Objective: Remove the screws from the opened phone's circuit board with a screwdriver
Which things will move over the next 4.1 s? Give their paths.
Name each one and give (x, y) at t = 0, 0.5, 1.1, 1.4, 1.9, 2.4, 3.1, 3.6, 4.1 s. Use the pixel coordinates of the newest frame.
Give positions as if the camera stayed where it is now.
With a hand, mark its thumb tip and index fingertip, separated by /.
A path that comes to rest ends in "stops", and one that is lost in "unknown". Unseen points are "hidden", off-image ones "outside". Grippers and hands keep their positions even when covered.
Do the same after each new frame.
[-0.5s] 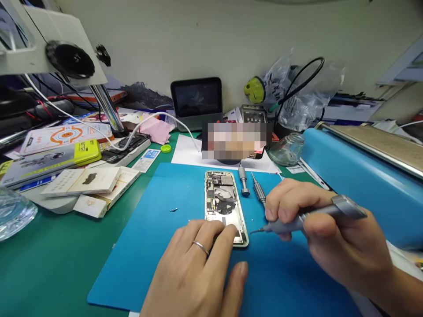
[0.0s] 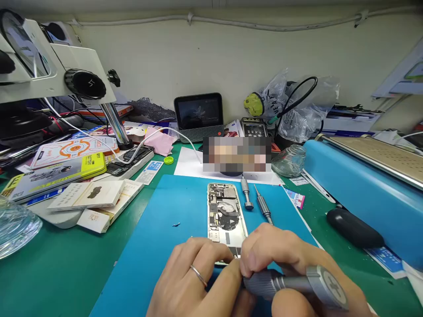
grey precision screwdriver with ribbed grip: (284, 284) (267, 259) (275, 241) (278, 240) (274, 238) stops
right hand: outside/(251, 277) (254, 272)/(267, 218) (259, 240)/(278, 202) (263, 242)/(280, 201) (262, 239)/(277, 198) (256, 232)/(276, 196) (256, 233)/(277, 196) (255, 230)/(277, 195) (257, 234)/(281, 196)

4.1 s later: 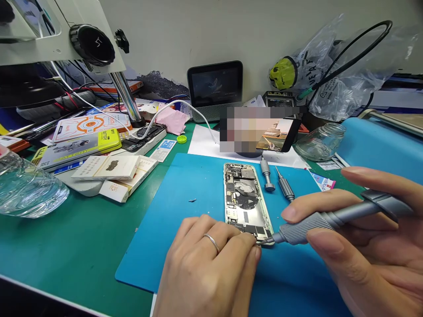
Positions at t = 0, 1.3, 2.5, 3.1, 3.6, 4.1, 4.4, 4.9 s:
grey precision screwdriver with ribbed grip: (329, 220) (326, 220) (327, 220) (324, 221) (323, 209) (324, 206) (314, 205) (307, 206)
left hand: (243, 237)/(259, 242) (248, 240)/(260, 240) (242, 238)/(256, 255) (243, 240)/(264, 245) (260, 247)/(255, 225) (269, 266)/(267, 230) (260, 259)/(266, 234) (261, 256)/(267, 235)
right hand: (297, 215)/(348, 170) (300, 219)/(341, 171) (304, 216)/(338, 168) (294, 217)/(338, 175) (300, 205)/(335, 166) (293, 206)/(315, 165) (286, 207)/(288, 179) (283, 204)/(285, 168)

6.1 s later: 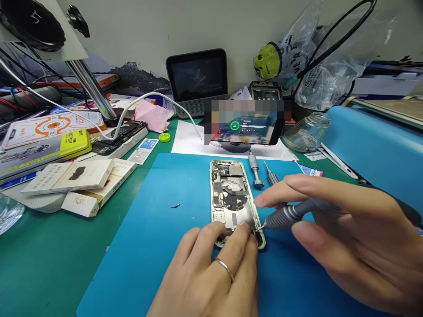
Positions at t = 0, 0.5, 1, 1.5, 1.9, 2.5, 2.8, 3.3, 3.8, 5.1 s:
grey precision screwdriver with ribbed grip: (296, 211) (297, 212) (299, 212) (310, 182) (298, 189) (341, 225) (316, 224) (317, 219) (310, 212) (318, 209)
left hand: (239, 252)/(257, 232) (238, 254)/(258, 232) (233, 254)/(255, 232) (240, 256)/(256, 233) (244, 255)/(257, 233) (246, 251)/(260, 244) (242, 249)/(261, 240) unknown

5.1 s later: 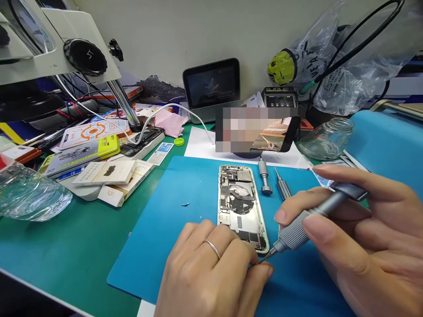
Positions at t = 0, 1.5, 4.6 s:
grey precision screwdriver with ribbed grip: (312, 217) (315, 214) (305, 227)
left hand: (255, 249)/(251, 267) (244, 244)/(259, 252) (223, 248)/(244, 236)
right hand: (299, 203)/(310, 170) (296, 202)/(313, 164) (283, 222)/(305, 186)

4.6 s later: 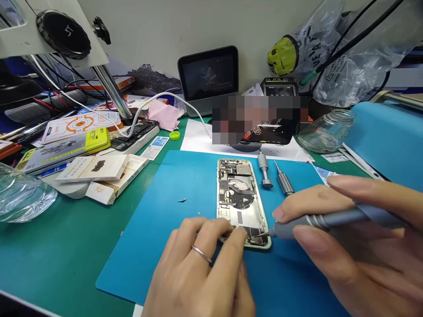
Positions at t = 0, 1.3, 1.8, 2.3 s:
grey precision screwdriver with ribbed grip: (319, 221) (289, 215) (293, 234) (286, 230)
left hand: (224, 245)/(246, 231) (215, 253)/(246, 234) unknown
right hand: (289, 216)/(322, 176) (272, 238)/(276, 193) (287, 233)/(276, 194) (282, 241)/(284, 194)

